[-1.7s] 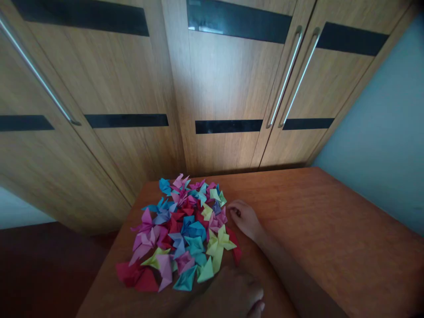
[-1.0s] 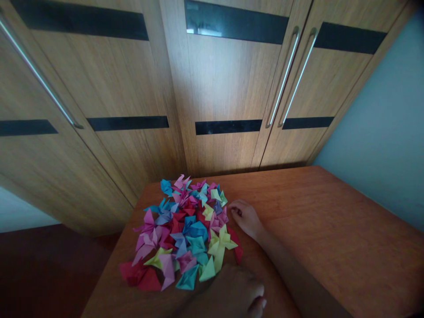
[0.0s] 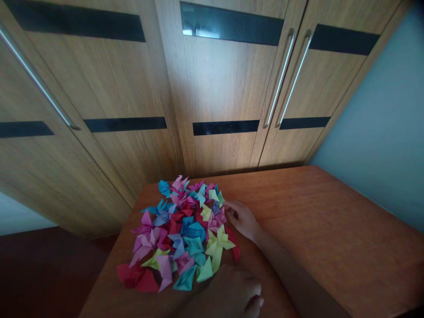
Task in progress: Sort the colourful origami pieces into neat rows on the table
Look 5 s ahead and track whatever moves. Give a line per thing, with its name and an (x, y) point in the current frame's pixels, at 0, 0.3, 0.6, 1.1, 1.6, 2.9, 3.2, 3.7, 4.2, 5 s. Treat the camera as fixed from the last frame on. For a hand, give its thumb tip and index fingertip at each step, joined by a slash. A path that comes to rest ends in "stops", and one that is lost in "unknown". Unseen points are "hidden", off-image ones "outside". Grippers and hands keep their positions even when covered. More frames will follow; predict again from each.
light green origami boat: (205, 271) (205, 271) (205, 271) (210, 266) (214, 260) (225, 219) (230, 216) (241, 198) (236, 180) hidden
left hand: (260, 304)/(253, 303) (260, 303)/(253, 303) (258, 300)/(254, 299) (208, 282)/(216, 262) (211, 266)/(224, 249) (217, 218)/(221, 216) (221, 218)/(227, 215) (235, 201)/(238, 202) (237, 183)/(235, 178) unknown
right hand: (232, 215)/(222, 205) (231, 216)/(221, 209) (231, 215)/(222, 211) (230, 226)/(221, 209) (228, 226)/(222, 206) (235, 215)/(231, 212) (238, 210)/(236, 209) (250, 198)/(247, 194) (242, 212)/(236, 205) (242, 213)/(235, 206)

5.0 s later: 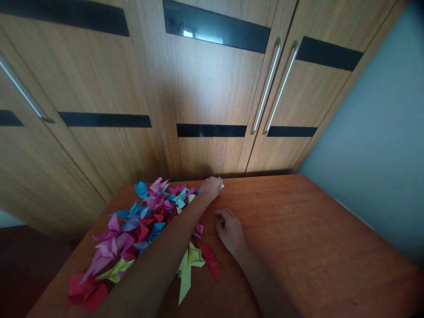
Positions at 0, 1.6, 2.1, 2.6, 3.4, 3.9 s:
turquoise origami boat: hidden hidden (189, 249) (229, 183) (230, 185) (227, 186)
right hand: (220, 222)/(214, 214) (201, 258)/(190, 256) (203, 242)/(197, 244) (213, 230)/(205, 230) (214, 230)/(205, 229) (207, 238)/(201, 223)

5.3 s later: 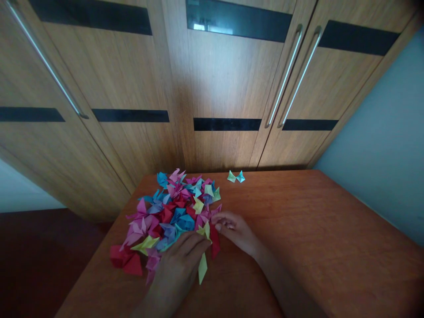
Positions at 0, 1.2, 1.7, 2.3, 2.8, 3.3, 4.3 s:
yellow origami boat: (205, 231) (247, 180) (252, 170) (250, 173) stops
left hand: (201, 250)/(214, 246) (243, 185)/(247, 185) (256, 182)/(255, 176) (256, 178)/(254, 175) (241, 189)/(238, 184) (242, 189)/(240, 184) (172, 232)/(175, 222)
right hand: (217, 226)/(212, 221) (235, 209)/(229, 207) (233, 216)/(228, 217) (233, 216)/(227, 217) (232, 215)/(224, 212) (232, 215)/(223, 213) (224, 227)/(215, 226)

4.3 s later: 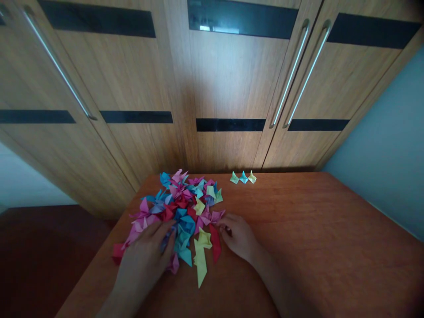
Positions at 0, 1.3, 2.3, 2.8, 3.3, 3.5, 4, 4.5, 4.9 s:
blue origami boat: hidden hidden (214, 224) (225, 221) (258, 183) (265, 176) stops
left hand: (171, 233)/(175, 223) (178, 213)/(183, 207) (207, 221)/(207, 224) (216, 226)/(219, 222) (254, 185)/(256, 186) (266, 181)/(266, 183) (268, 178)/(267, 174) (261, 173)/(259, 170) (236, 190)/(237, 188)
right hand: (224, 229)/(216, 228) (221, 234)/(213, 235) (221, 223)/(217, 221) (232, 212)/(228, 216) stops

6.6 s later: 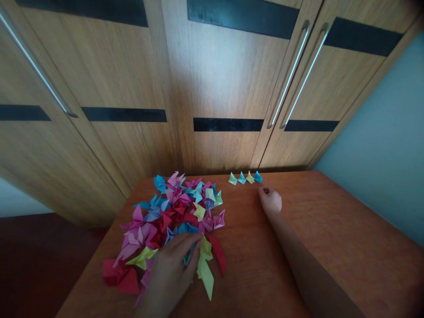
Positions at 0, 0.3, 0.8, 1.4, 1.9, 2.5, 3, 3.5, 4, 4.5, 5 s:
blue origami boat: (187, 229) (187, 229) (187, 229) (187, 229) (193, 236) (198, 226) (222, 219) (272, 176) (266, 177) stops
left hand: (198, 246)/(204, 239) (169, 250)/(166, 230) (189, 245)/(190, 223) (186, 231)/(198, 227) (184, 233)/(191, 234) (187, 227)/(191, 224) (213, 218)/(218, 215) (195, 229)/(201, 225) (193, 232)/(200, 229) (195, 232)/(201, 230) (192, 231)/(198, 228)
right hand: (261, 189)/(260, 191) (237, 213)/(235, 215) (228, 222)/(222, 222) (229, 223)/(222, 223) (229, 223)/(222, 222) (229, 220)/(223, 213) (231, 219)/(227, 218) (276, 181)/(277, 182) (269, 181)/(272, 184) stops

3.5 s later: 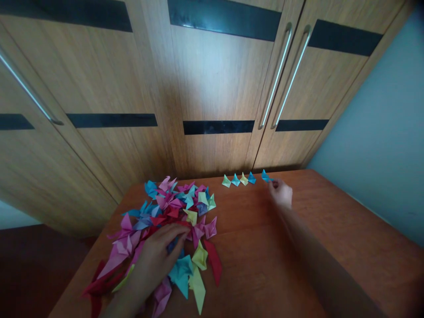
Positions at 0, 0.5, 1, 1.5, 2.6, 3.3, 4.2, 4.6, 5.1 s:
pink origami boat: hidden hidden hidden hidden (192, 230) (191, 227) (223, 202) (276, 169) (269, 177)
left hand: (184, 236)/(191, 232) (182, 240)/(190, 236) (184, 240)/(191, 237) (182, 239)/(188, 235) (178, 236)/(186, 224) (178, 229)/(182, 224) (183, 240)/(189, 227) (185, 243)/(192, 232) (186, 244)/(193, 231)
right hand: (270, 182)/(271, 183) (263, 182)/(266, 185) (263, 183)/(266, 185) (264, 183)/(267, 185) (212, 231)/(201, 223) (210, 231)/(203, 228) (231, 209)/(229, 210) (279, 174)/(281, 176) (272, 181)/(275, 183)

